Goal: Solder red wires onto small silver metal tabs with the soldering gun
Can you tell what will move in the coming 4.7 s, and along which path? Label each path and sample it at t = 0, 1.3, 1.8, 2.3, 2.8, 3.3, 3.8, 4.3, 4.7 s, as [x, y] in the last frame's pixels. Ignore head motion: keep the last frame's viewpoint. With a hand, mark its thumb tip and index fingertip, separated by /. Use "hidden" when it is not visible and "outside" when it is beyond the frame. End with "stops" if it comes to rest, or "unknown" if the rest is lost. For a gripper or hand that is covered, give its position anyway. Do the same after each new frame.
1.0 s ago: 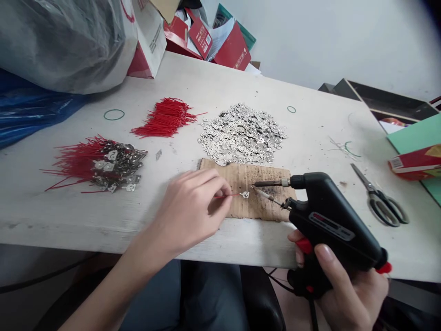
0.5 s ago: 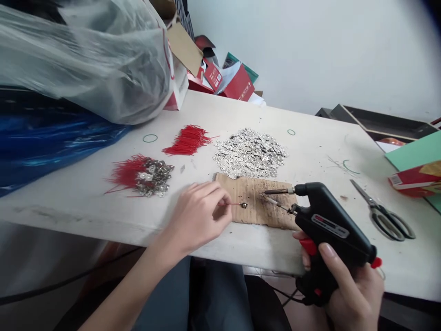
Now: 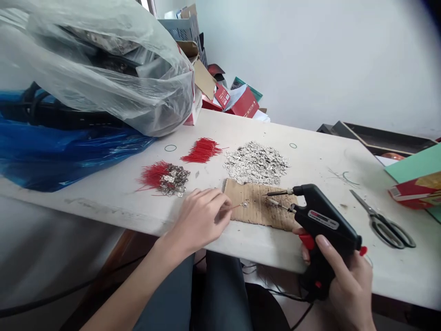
black soldering gun: [324, 229] hidden hidden [328, 152] [303, 152] [300, 153] [303, 151] [307, 149] [307, 148]
left hand: [227, 208]/[228, 210] [143, 173]/[152, 173] [142, 174]/[151, 171] [192, 157]/[199, 156] [201, 153]/[200, 153] [194, 151]/[200, 155] [217, 157]/[216, 162] [249, 193]/[247, 198] [249, 194]/[245, 198]

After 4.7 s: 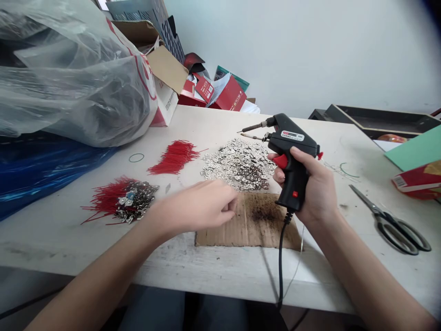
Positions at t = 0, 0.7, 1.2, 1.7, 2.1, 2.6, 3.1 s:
left hand: [229, 212]/[224, 217] [227, 212]/[223, 217] [224, 215]/[222, 218] [221, 214]/[218, 217] [219, 215]/[216, 219] [219, 215]/[217, 220] [221, 176]/[226, 172]

